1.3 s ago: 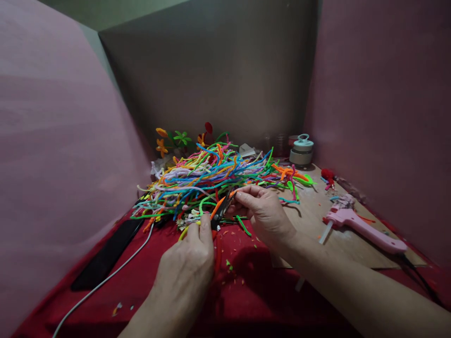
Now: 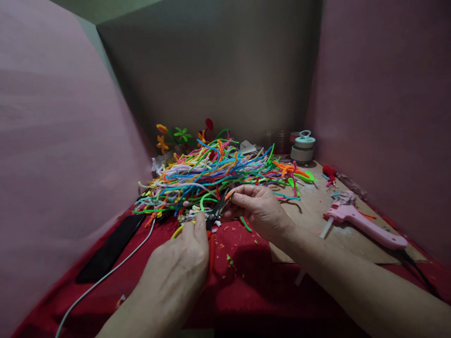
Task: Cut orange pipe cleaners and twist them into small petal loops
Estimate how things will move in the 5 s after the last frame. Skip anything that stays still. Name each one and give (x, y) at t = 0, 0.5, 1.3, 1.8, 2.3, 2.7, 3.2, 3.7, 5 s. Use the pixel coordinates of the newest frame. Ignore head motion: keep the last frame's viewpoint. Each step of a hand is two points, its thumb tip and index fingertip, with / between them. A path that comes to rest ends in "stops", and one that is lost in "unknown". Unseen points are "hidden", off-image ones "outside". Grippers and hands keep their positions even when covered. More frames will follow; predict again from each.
scissors with red and yellow handles: (209, 226) (208, 227) (207, 218) (158, 245) (153, 237) (146, 226) stops
orange pipe cleaner: (225, 198) (225, 200) (216, 214) (193, 253) (206, 236) (213, 225) (195, 200) (213, 210) (212, 192)
left hand: (185, 241)/(201, 219) (186, 240)/(201, 217) (198, 235)/(202, 209) (154, 249)/(156, 247) (178, 229)/(179, 215) (207, 252)/(212, 227) (161, 188)/(164, 184) (215, 175)/(220, 176) (197, 155)/(202, 163)
right hand: (232, 196)/(230, 199) (230, 197)/(230, 201) (232, 197)/(234, 200) (238, 196)/(241, 197) (251, 180)/(255, 177) (259, 174)/(264, 171) (251, 169)/(256, 175) (237, 183)/(231, 172) (220, 209)/(222, 220)

